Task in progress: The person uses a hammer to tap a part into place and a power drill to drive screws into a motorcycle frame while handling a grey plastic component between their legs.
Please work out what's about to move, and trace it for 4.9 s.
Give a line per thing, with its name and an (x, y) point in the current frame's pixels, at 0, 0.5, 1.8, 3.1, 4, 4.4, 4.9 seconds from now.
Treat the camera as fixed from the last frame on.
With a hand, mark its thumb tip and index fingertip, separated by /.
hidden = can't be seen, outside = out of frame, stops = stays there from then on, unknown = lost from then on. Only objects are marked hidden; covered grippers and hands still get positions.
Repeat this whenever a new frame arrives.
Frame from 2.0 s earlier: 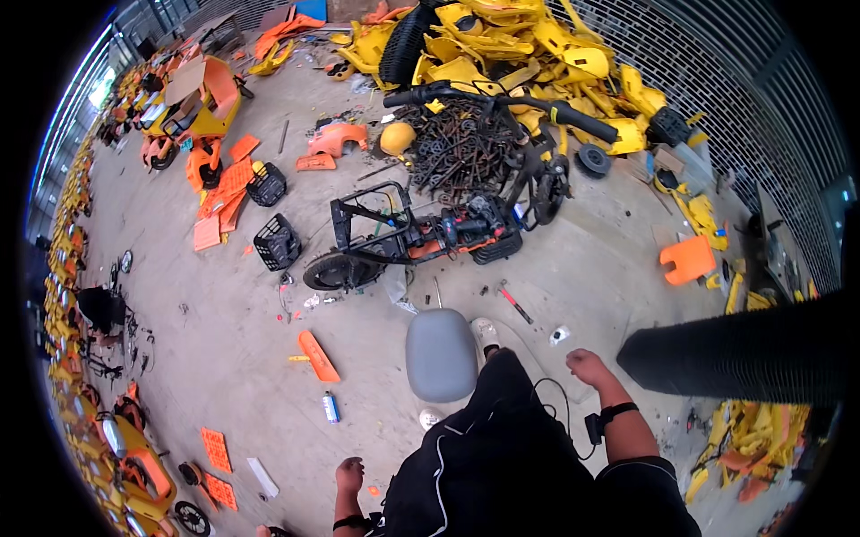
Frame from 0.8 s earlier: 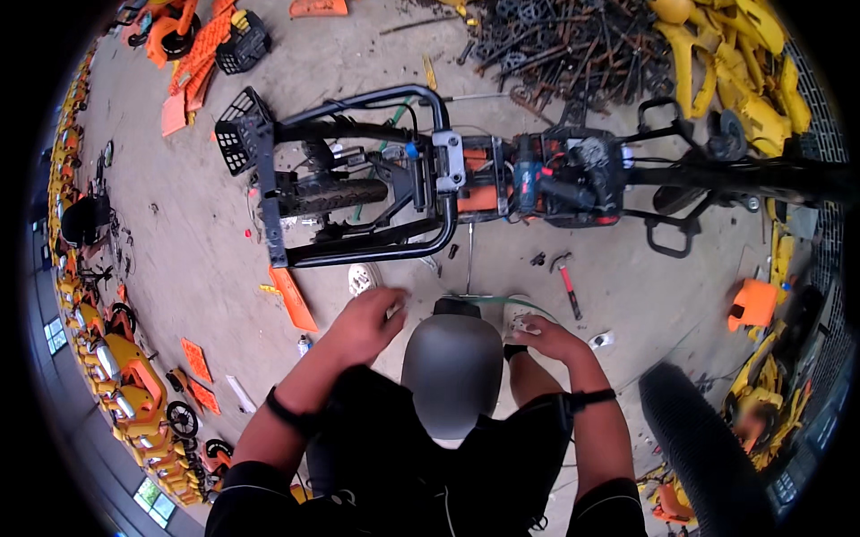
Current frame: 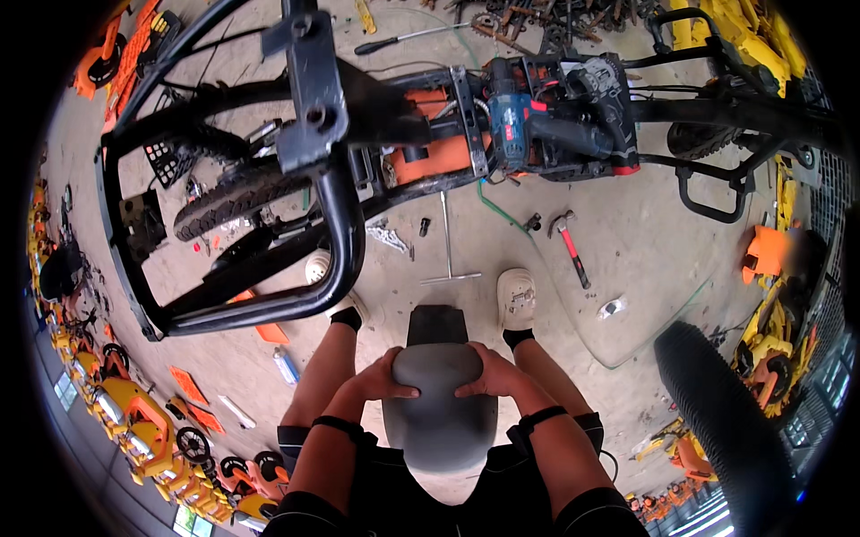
left hand: (417, 398)/(406, 350) (412, 402)/(399, 353) (402, 428)/(396, 387) (367, 372)/(375, 367) (230, 157)/(220, 139) (213, 173)/(211, 157) (157, 140)/(177, 138)
right hand: (459, 398)/(466, 344) (457, 399)/(465, 344) (451, 418)/(450, 368) (478, 311)/(465, 308) (673, 411)/(669, 404) (659, 371)/(661, 364) (579, 319)/(579, 315)

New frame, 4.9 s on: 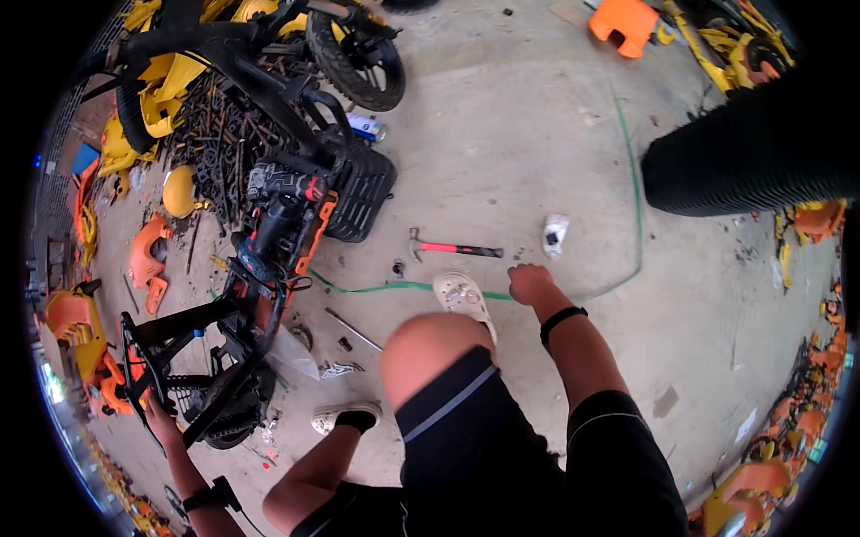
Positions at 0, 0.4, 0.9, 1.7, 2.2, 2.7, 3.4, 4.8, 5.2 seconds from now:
red-handled claw hammer: (451, 248) (455, 251) (439, 257) (537, 78) (94, 397) (297, 191) (287, 197) (251, 264) (258, 290)
metal T-handle socket wrench: (355, 330) (355, 330) (355, 330) (355, 330) (355, 330) (355, 330) (370, 341) (277, 389) (281, 373)
left hand: (147, 391)/(158, 389) (137, 415)/(151, 411) (138, 422)/(150, 414) (149, 392)/(161, 394) (152, 382)/(160, 383) (183, 408)/(172, 402) (395, 357)/(392, 365) (274, 419)/(264, 406) (248, 406)/(246, 399)
right hand: (516, 283)/(516, 281) (492, 265)/(496, 256) (476, 274)/(479, 265) (499, 184)/(521, 204) (245, 268)/(307, 349) (328, 167)/(343, 191) (348, 195)/(341, 221) (284, 258)/(292, 264) (299, 260)/(298, 249)

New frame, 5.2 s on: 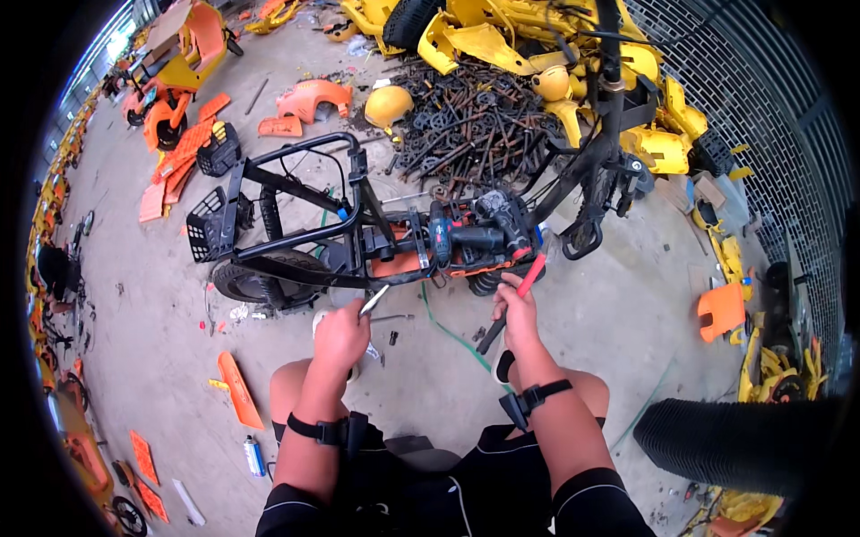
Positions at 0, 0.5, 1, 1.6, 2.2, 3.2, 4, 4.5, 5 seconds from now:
red-handled claw hammer: (519, 294) (454, 342) (450, 321) (437, 315) (456, 360) (446, 359) stops
metal T-handle socket wrench: (382, 317) (366, 306) (367, 309) (368, 297) (378, 311) (380, 302) (377, 286) (424, 304) (433, 340)
blue and black cordless drill: (456, 235) (456, 235) (456, 235) (456, 235) (456, 235) (449, 235) (553, 326) (572, 340) (566, 348)
thin metal drill bit: hidden hidden hidden hidden hidden hidden (521, 244) (563, 267) (549, 281)
left hand: (364, 315)/(363, 309) (323, 266)/(334, 218) (321, 265)/(341, 218) (321, 266)/(338, 218) (322, 277)/(331, 220) (331, 277)/(335, 222) (355, 287)/(359, 234) (409, 337)/(411, 319) (414, 347)/(420, 347)
right hand: (502, 288)/(500, 279) (448, 350)/(443, 347) (445, 317)/(444, 312) (432, 310)/(431, 307) (448, 363)/(450, 368) (462, 241)/(460, 223) (537, 324)/(540, 302) (569, 329)/(556, 314) (562, 342)/(548, 330)

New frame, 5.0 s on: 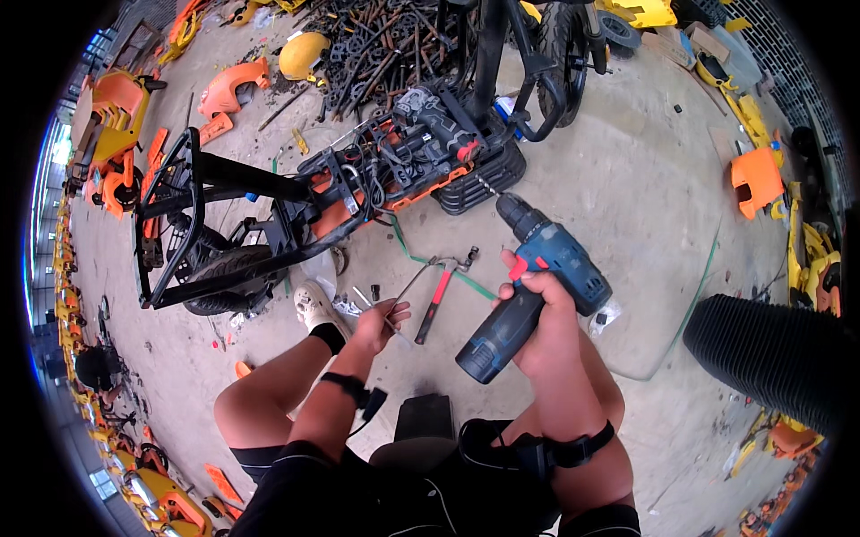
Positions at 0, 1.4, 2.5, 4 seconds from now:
metal T-handle socket wrench: (407, 287) (420, 267) stops
blue and black cordless drill: (540, 282) (286, 375) (295, 347) (310, 342)
thin metal drill bit: (486, 185) (391, 319) hidden hidden
left hand: (387, 303)/(397, 299) (366, 342)/(349, 333) (380, 329)/(370, 313) (400, 324)/(395, 313)
right hand: (529, 276)/(510, 256) (410, 391)/(396, 340) (395, 327)/(409, 315) (410, 327)/(426, 320)

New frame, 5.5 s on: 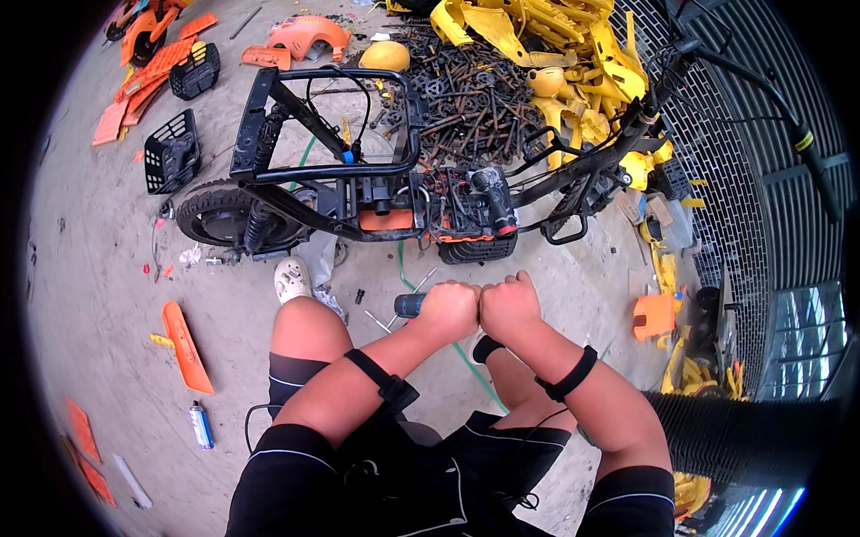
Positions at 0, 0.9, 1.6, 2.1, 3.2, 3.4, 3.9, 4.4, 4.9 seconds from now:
blue and black cordless drill: (427, 307) (468, 341) (450, 321) (449, 317) (405, 280) (379, 266) (345, 284) (324, 287) (332, 280)
left hand: (469, 313)/(466, 308) (487, 326)/(477, 321) (465, 302)/(452, 298) (462, 299)/(452, 294) (419, 281)/(407, 269) (385, 268)/(370, 259) (349, 284)/(336, 283) (316, 281)/(304, 280) (324, 278)/(309, 275)
right hand: (490, 306)/(494, 306) (489, 300)/(494, 293) (533, 314)/(516, 280) (525, 326)/(510, 292) (501, 299)/(491, 304) (421, 358)/(417, 364) (367, 338)/(368, 345) (351, 332)/(357, 328) (343, 332)/(348, 335)

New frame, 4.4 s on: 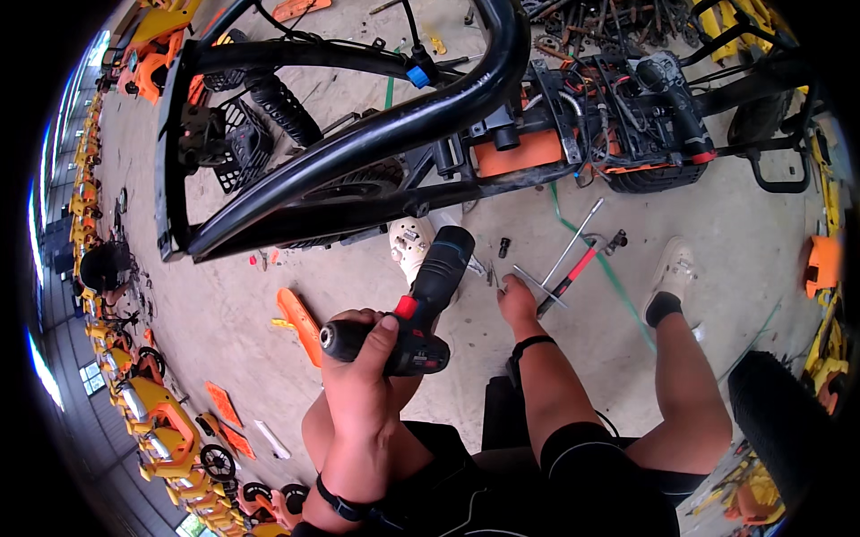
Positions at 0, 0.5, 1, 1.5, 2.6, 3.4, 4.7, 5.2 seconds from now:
blue and black cordless drill: (410, 326) (423, 307) (492, 287) (615, 308) (629, 311) (626, 329) (609, 345) (606, 345)
short metal screwdriver bit: (493, 275) (495, 273) (524, 301) (697, 492) (683, 456) (663, 360) (667, 342) (668, 357)
left hand: (392, 323)/(376, 319) (406, 312)/(385, 308) (507, 301)/(485, 292) (627, 311)/(618, 288) (660, 315)/(658, 294) (654, 348)/(642, 309) (651, 305)/(633, 303) (645, 307)/(628, 303)
right hand: (498, 289)/(506, 281) (489, 285)/(496, 287) (569, 253)/(572, 245) (680, 348)/(689, 342) (703, 361)/(731, 313) (619, 347)/(643, 320) (611, 352)/(633, 319) (600, 371)/(617, 329)

